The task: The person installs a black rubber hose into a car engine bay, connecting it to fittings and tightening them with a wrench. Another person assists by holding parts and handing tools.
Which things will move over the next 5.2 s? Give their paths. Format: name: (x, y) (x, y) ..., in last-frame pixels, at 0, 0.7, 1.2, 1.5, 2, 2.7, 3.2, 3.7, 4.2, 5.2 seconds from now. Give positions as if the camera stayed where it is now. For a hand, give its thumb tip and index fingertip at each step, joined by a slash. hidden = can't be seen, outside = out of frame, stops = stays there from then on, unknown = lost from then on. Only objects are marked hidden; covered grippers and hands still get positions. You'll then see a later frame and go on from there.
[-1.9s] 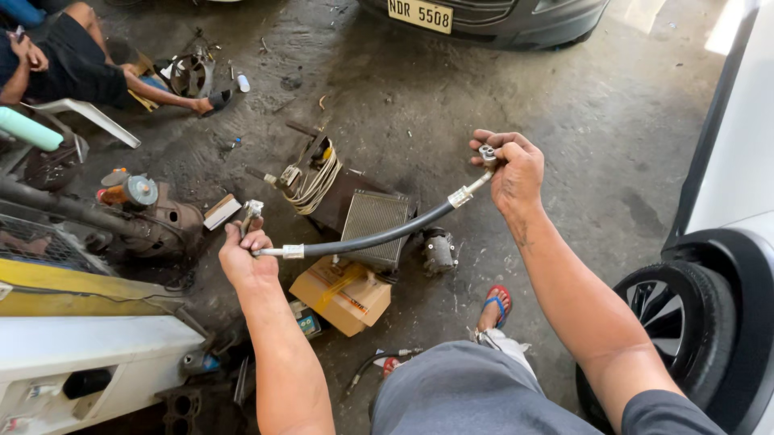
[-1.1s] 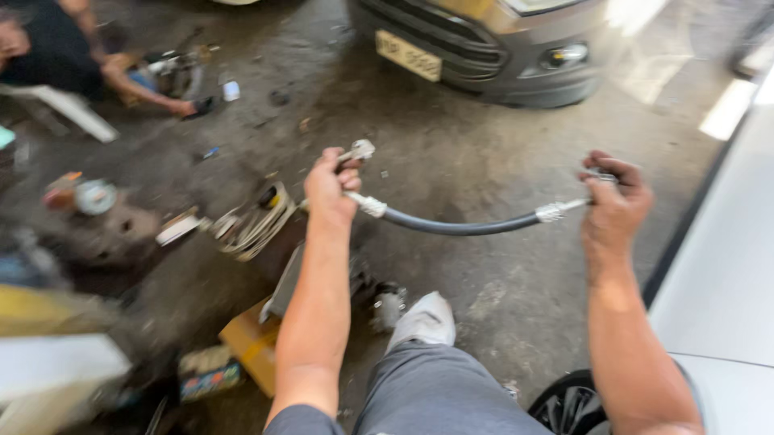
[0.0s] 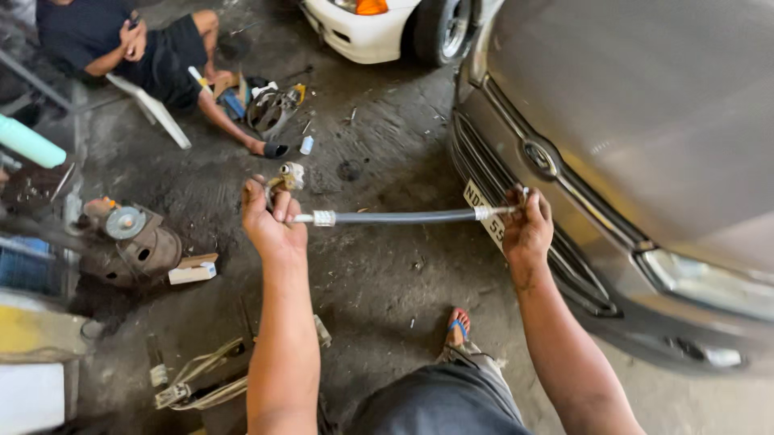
black rubber hose with metal fittings: (405, 217) (397, 70) outside outside outside outside outside outside outside outside
left hand: (247, 178)/(259, 177) (395, 23)/(392, 13) outside outside outside outside/(262, 1) outside outside outside outside
right hand: (536, 191)/(532, 185) (405, 25)/(402, 14) outside outside outside outside outside outside outside outside

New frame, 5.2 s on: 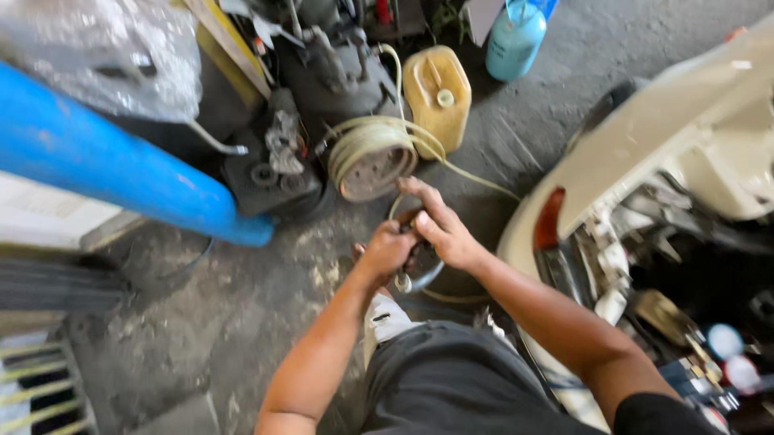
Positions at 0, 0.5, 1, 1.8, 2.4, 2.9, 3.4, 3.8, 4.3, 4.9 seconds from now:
black rubber hose with metal fittings: (423, 275) (314, 190) (309, 208) (293, 194) (255, 158) (310, 38) outside (356, 55) (340, 30) (333, 49)
air blow gun with orange nozzle collar: hidden (304, 141) (304, 141) (304, 167) (297, 96) (330, 25) (360, 21) (374, 54) (362, 50) (362, 46)
left hand: (420, 224)/(425, 217) (319, 185)/(319, 187) (308, 203)/(311, 207) (278, 205)/(284, 206) (250, 144)/(258, 149) (298, 35)/(304, 41) (340, 25)/(341, 30) (299, 31)/(315, 38) outside/(304, 11) (303, 13)/(316, 22)
right hand: (415, 219)/(402, 190) (355, 136)/(366, 127) (398, 66)/(412, 48) (326, 174)/(317, 162) (340, 119)/(315, 88) (325, 73)/(334, 35) (354, 56)/(362, 44) (375, 76)/(383, 77) (364, 76)/(375, 72) (365, 72)/(375, 73)

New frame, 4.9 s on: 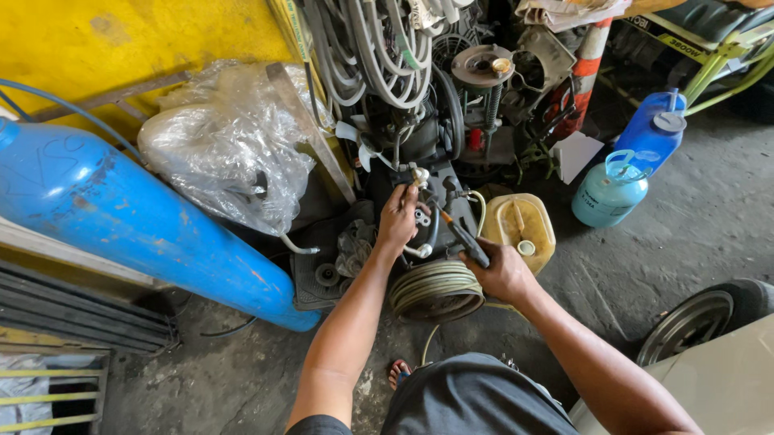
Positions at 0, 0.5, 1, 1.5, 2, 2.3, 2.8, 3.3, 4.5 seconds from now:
black rubber hose with metal fittings: (434, 220) (442, 233) (441, 231) (442, 233) (446, 235) (446, 234) (441, 238) (436, 236) (344, 226)
air blow gun with orange nozzle collar: (464, 238) (463, 244) (464, 238) (467, 240) (472, 242) (472, 243) (478, 242) (468, 240) (391, 256)
left hand: (415, 188)/(423, 193) (430, 217)/(427, 198) (432, 218)/(421, 194) (436, 216)/(421, 192) (441, 217)/(428, 192) (442, 218)/(430, 192) (438, 224)/(422, 192) (430, 220)/(418, 190) (339, 203)/(340, 204)
right hand: (461, 257)/(470, 253) (466, 263)/(470, 253) (470, 258)/(472, 251) (468, 260)/(473, 252) (473, 261)/(477, 256) (474, 264)/(480, 255) (475, 262)/(483, 262) (465, 260)/(475, 261) (399, 290)/(398, 265)

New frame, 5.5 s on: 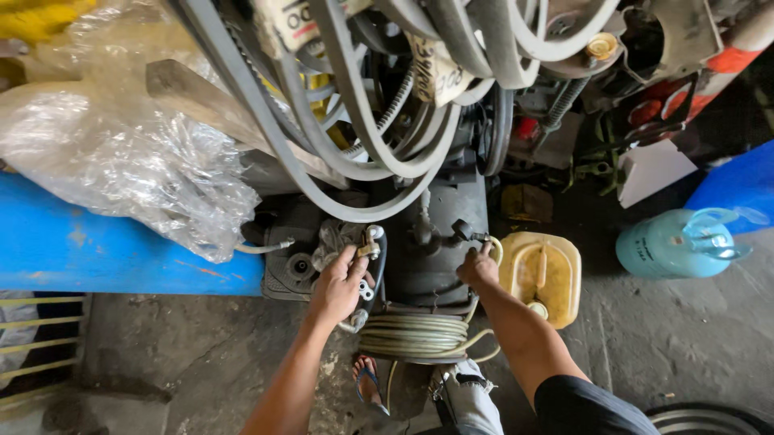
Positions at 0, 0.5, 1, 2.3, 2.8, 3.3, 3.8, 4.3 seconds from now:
black rubber hose with metal fittings: (379, 272) (426, 263) (475, 429) outside outside hidden outside outside
left hand: (365, 257)/(368, 253) (416, 241)/(421, 235) (403, 320)/(428, 318) outside outside outside outside outside
right hand: (463, 264)/(471, 250) (463, 229)/(459, 235) (574, 382)/(565, 381) outside outside outside outside outside

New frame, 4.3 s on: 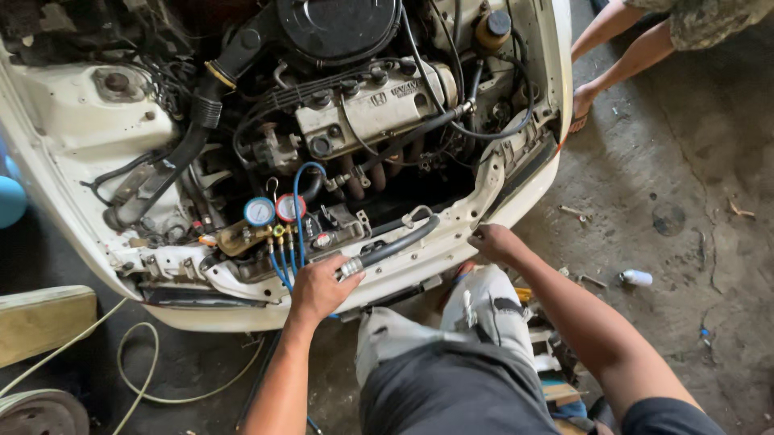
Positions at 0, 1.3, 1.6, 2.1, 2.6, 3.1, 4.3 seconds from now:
black rubber hose with metal fittings: (402, 243) (401, 246) (418, 221) (440, 217) (432, 219) (432, 225) (438, 215)
left hand: (362, 274)/(350, 263) (367, 284)/(356, 276) (384, 253)/(374, 245) (411, 243)/(400, 231) (406, 239)/(393, 225) (402, 247)/(370, 228) (423, 163)/(419, 162)
right hand: (469, 239)/(476, 237) (468, 199)/(468, 193) (510, 244)/(518, 247) (432, 167)/(431, 172) (431, 168)/(431, 173) (429, 171)/(430, 174) (433, 174)/(433, 175)

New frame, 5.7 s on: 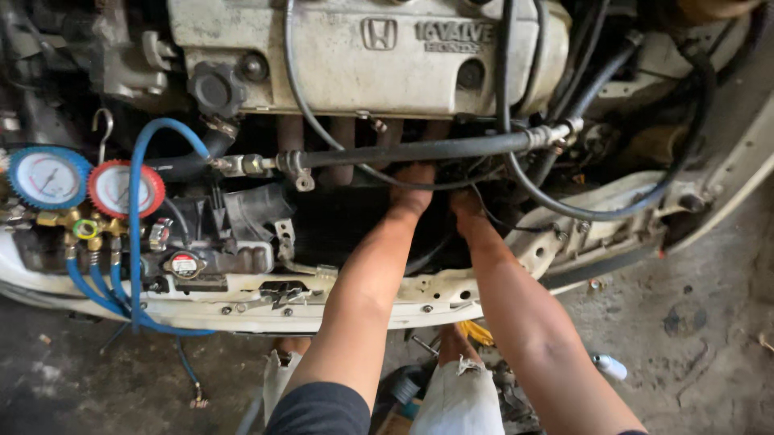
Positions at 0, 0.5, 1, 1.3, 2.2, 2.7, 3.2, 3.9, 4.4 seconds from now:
black rubber hose with metal fittings: (426, 256) (431, 253) (435, 251) (430, 256) (389, 272) (383, 265) (393, 253) (387, 265) hidden
left hand: (440, 157)/(437, 166) (455, 179)/(445, 167) (469, 163)/(457, 167) (471, 164)/(462, 163) (356, 269)/(343, 251) (356, 267)/(345, 254) (357, 258)/(347, 250) outside outside
right hand: (449, 163)/(453, 169) (453, 174)/(451, 183) (454, 171)/(453, 183) (454, 181)/(457, 184) (436, 206)/(446, 190) (410, 263)/(426, 231) (408, 267)/(430, 230) (418, 249)/(434, 217) outside

